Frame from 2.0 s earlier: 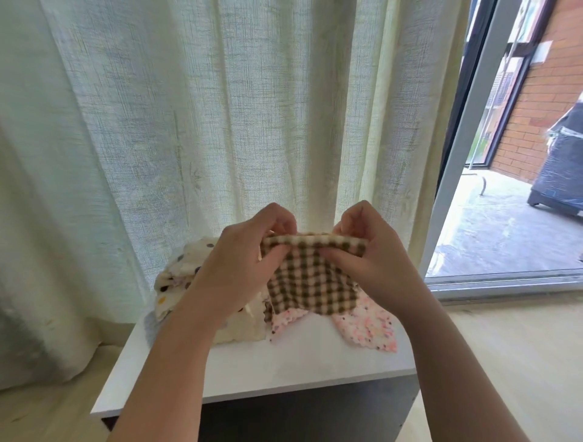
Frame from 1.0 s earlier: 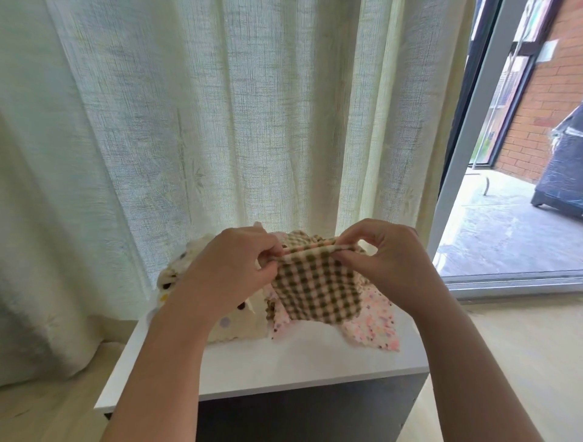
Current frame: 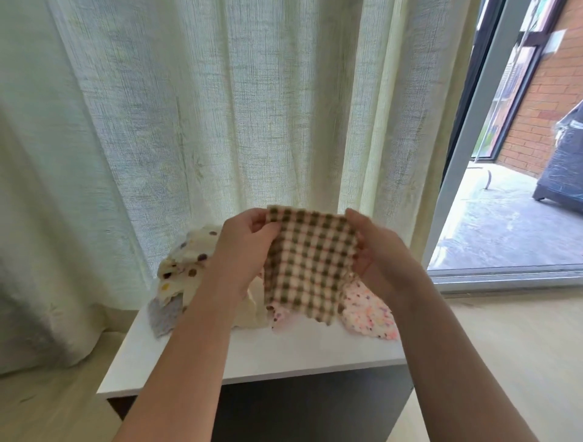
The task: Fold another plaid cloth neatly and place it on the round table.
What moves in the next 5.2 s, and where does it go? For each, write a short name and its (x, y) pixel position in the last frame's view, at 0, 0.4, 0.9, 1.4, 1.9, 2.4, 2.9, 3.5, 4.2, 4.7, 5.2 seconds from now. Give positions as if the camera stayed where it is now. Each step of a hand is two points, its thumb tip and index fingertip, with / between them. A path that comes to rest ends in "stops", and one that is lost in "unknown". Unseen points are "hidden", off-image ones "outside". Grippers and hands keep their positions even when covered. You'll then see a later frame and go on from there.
brown and cream plaid cloth: (309, 262) (318, 256) (322, 249) (330, 252) (300, 226) (317, 144) outside outside outside outside outside
left hand: (279, 222)/(288, 217) (294, 213)/(290, 216) (300, 240)/(307, 239) (308, 290)/(311, 276) (303, 225)/(298, 220) (312, 141)/(314, 160) outside outside outside outside outside
right hand: (341, 217)/(332, 221) (362, 217)/(349, 225) (335, 221)/(323, 232) (374, 215)/(359, 225) (324, 184)/(324, 206) (334, 111)/(344, 121) outside outside outside outside outside

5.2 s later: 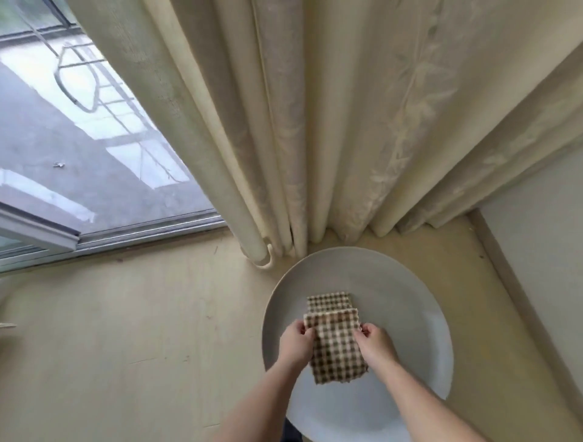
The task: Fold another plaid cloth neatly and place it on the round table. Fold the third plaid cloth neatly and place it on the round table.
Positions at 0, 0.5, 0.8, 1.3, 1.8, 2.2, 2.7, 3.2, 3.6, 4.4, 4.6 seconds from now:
brown and cream plaid cloth: (335, 345) (331, 319) (331, 319) (321, 306) (311, 308) (311, 308) (311, 308) hidden hidden hidden hidden
left hand: (312, 330)/(318, 329) (309, 306)/(315, 308) (308, 303)/(305, 307) (300, 303)/(289, 297) (251, 421)/(252, 416) unknown
right hand: (355, 330)/(354, 338) (348, 309)/(347, 312) (346, 311)/(352, 311) (338, 299)/(345, 292) (293, 386)/(288, 358) unknown

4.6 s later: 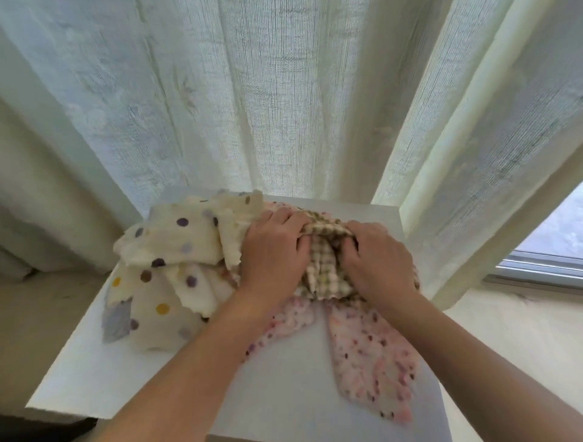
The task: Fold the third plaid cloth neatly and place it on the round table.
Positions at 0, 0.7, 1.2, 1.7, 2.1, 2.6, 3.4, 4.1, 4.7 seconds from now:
brown and cream plaid cloth: (325, 258) (321, 247) (303, 274) (296, 294) (360, 302) (330, 300) (288, 292) (239, 377) (287, 372)
left hand: (302, 230)/(306, 221) (267, 220)/(288, 199) (254, 196)/(265, 206) (240, 224)/(258, 223) (278, 271)/(279, 301) (265, 241)/(283, 243) (218, 222)/(216, 194) (231, 226)/(237, 249) (227, 248)/(218, 239)
right hand: (346, 231)/(341, 236) (381, 209)/(356, 198) (317, 156)/(326, 202) (377, 268)/(385, 300) (406, 257)/(375, 241) (402, 270)/(387, 236) (421, 261)/(409, 248) (332, 298)/(356, 234) (362, 327)/(332, 270)

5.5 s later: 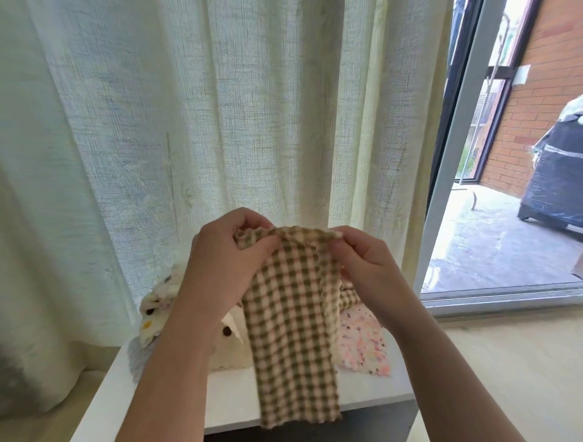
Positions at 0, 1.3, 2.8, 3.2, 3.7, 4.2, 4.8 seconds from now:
brown and cream plaid cloth: (293, 324) (299, 332) (298, 277) (313, 278) (311, 303) (312, 280) (305, 293)
left hand: (282, 232)/(275, 230) (294, 254)/(302, 252) (285, 217)/(282, 218) (293, 219)/(303, 232) (291, 236)/(296, 246) (294, 257)/(284, 218) (311, 259)/(293, 239)
right hand: (328, 236)/(310, 244) (305, 261)/(306, 251) (350, 219)/(358, 209) (343, 226)/(336, 228) (327, 249)/(318, 251) (323, 255)/(342, 214) (321, 265)/(324, 274)

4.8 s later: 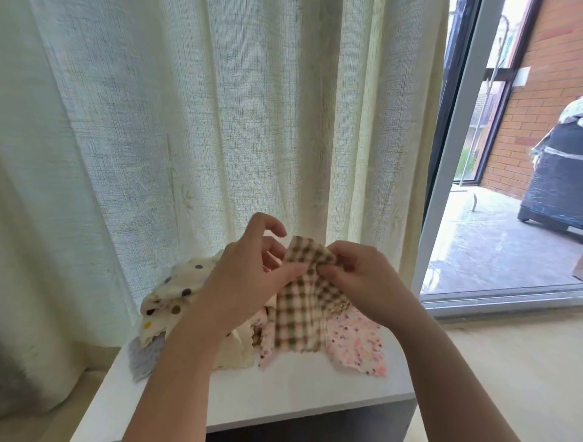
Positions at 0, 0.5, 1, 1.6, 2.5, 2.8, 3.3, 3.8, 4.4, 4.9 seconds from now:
brown and cream plaid cloth: (302, 293) (325, 262) (323, 260) (286, 287) (287, 294) (302, 275) (301, 272) (297, 266) (293, 334) (294, 360)
left hand: (307, 261)/(290, 240) (317, 277)/(300, 257) (306, 280)/(308, 271) (272, 261)/(283, 262) (269, 263)/(286, 258) (273, 246)/(275, 247) (275, 238)/(285, 256) (301, 232)/(291, 253) (233, 290)/(238, 299) (320, 387)/(306, 361)
right hand: (318, 266)/(320, 275) (339, 238)/(338, 246) (341, 238)/(342, 243) (318, 267)/(311, 235) (314, 285)/(326, 281) (327, 252)/(325, 239) (335, 243)/(340, 238) (316, 241)/(285, 260) (352, 328)/(348, 320) (358, 340)/(350, 327)

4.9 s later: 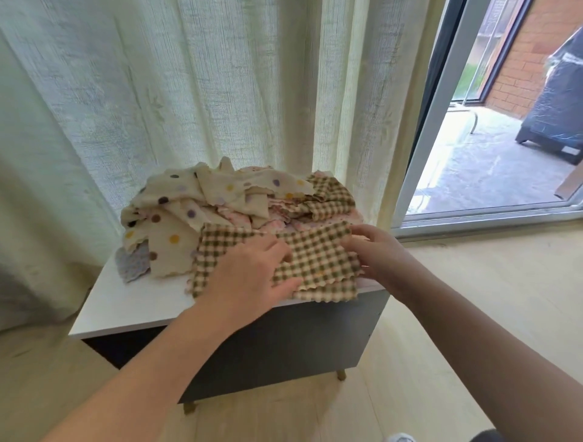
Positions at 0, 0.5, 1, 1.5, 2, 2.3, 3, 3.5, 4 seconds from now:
brown and cream plaid cloth: (278, 260) (273, 262) (271, 262) (269, 266) (261, 264) stops
left hand: (302, 279)/(289, 260) (314, 281)/(305, 270) (323, 283)/(319, 278) (333, 273)/(331, 269) (310, 263)/(309, 262) (313, 263)/(311, 259) (309, 264)/(320, 246) (319, 265)/(321, 267) (295, 261)/(310, 258)
right hand: (340, 242)/(333, 232) (352, 268)/(328, 253) (339, 248)/(336, 252) (339, 235)/(342, 243) (344, 247)/(335, 254) (321, 261)/(323, 253) (328, 259)/(332, 254) (329, 258)/(329, 253) (328, 249)/(334, 252)

